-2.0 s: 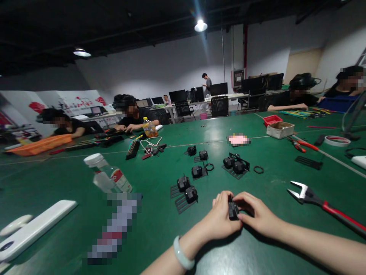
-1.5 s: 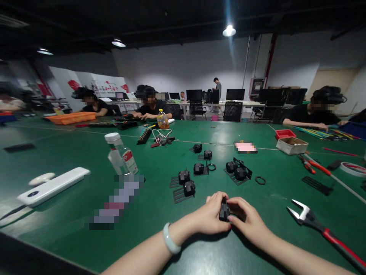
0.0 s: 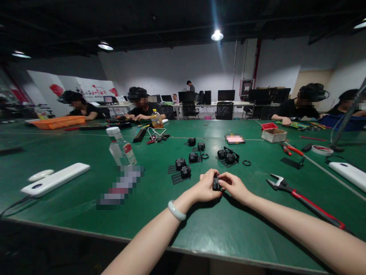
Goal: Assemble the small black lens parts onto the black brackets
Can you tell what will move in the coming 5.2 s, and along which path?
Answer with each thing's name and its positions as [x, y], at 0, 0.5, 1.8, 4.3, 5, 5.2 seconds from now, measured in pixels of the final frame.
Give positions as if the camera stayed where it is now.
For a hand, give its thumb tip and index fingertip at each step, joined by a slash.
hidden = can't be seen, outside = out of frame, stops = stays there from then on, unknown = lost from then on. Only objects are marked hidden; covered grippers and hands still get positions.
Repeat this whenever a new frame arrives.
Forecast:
black lens module on bracket: [216, 183] [217, 183] [217, 185] [209, 173] [214, 179] [216, 182]
red-handled adjustable wrench: [296, 194] [296, 194] [296, 194] [279, 180] [242, 183] [238, 184]
left hand: [221, 194]/[220, 177] [222, 193]/[221, 178] [221, 193]/[221, 179] [212, 178]/[211, 167] [213, 176]/[216, 171] [212, 174]/[219, 174]
right hand: [221, 183]/[218, 179] [222, 181]/[219, 180] [222, 190]/[220, 181] [287, 187]/[286, 189] [249, 187]/[245, 183] [247, 189]/[243, 184]

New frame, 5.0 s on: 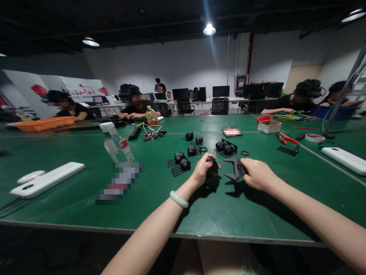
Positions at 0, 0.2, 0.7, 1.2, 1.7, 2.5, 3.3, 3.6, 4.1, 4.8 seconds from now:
black lens module on bracket: [213, 167] [215, 170] [216, 172] [215, 172] [220, 175] [219, 176] [219, 175] [219, 174] [211, 165] [220, 171]
red-handled adjustable wrench: [240, 170] [237, 171] [235, 174] [234, 175] [232, 179] [231, 181] [231, 180] [232, 178] stops
left hand: [212, 164]/[215, 160] [211, 162]/[218, 162] [213, 161]/[223, 164] [210, 160]/[222, 164] [215, 162]/[221, 168] [212, 162]/[223, 167] [210, 163]/[225, 167] [206, 160]/[222, 165] [202, 162]/[212, 157] [210, 167]/[220, 163]
right hand: [247, 173]/[243, 169] [245, 175]/[241, 171] [244, 177]/[240, 172] [243, 177]/[239, 173] [237, 183]/[232, 170] [228, 195]/[224, 163] [226, 194]/[224, 162] [231, 191]/[227, 161] [229, 189]/[228, 160] [228, 194]/[228, 160]

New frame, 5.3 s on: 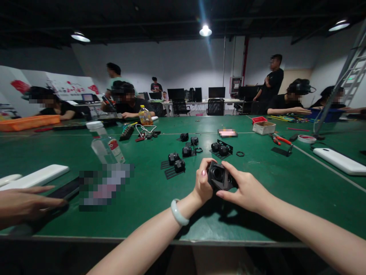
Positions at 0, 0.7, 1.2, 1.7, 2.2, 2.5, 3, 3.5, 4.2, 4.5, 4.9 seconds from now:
black lens module on bracket: [216, 174] [219, 166] [203, 158] [203, 160] [200, 159] [200, 157] hidden hidden hidden hidden hidden
red-handled adjustable wrench: [229, 180] [231, 172] [214, 163] [215, 167] [223, 161] [240, 155] [251, 162] [254, 168] stops
left hand: [206, 171]/[216, 166] [208, 164]/[219, 156] [193, 159]/[202, 151] [194, 160]/[203, 153] [191, 155]/[200, 151] [203, 160]/[205, 156] [198, 160]/[200, 162] [201, 163]/[194, 164] [195, 164]/[189, 164] [195, 164]/[189, 164] [192, 164]/[189, 162]
right hand: [222, 196]/[223, 163] [224, 188]/[225, 154] [206, 175]/[208, 151] [208, 177]/[210, 154] [217, 171]/[221, 150] [234, 162]/[238, 149] [247, 169]/[249, 163] [250, 175]/[252, 165] stops

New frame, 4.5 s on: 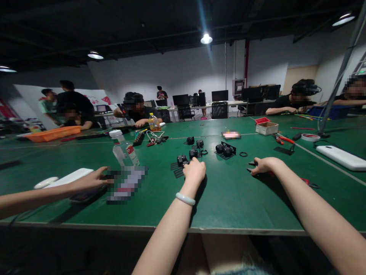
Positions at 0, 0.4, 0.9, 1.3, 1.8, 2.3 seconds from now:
black lens module on bracket: hidden hidden [180, 180] [179, 178] [184, 174] [184, 174]
left hand: [201, 163]/[196, 163] [198, 163]/[195, 162] [195, 164]/[194, 161] [194, 161]/[195, 160] [207, 162]/[203, 149] [211, 155]/[204, 144]
right hand: [253, 174]/[254, 163] [253, 173]/[254, 163] [253, 174]/[254, 163] [253, 174]/[255, 163] [254, 175]/[251, 165] [234, 165]/[234, 158]

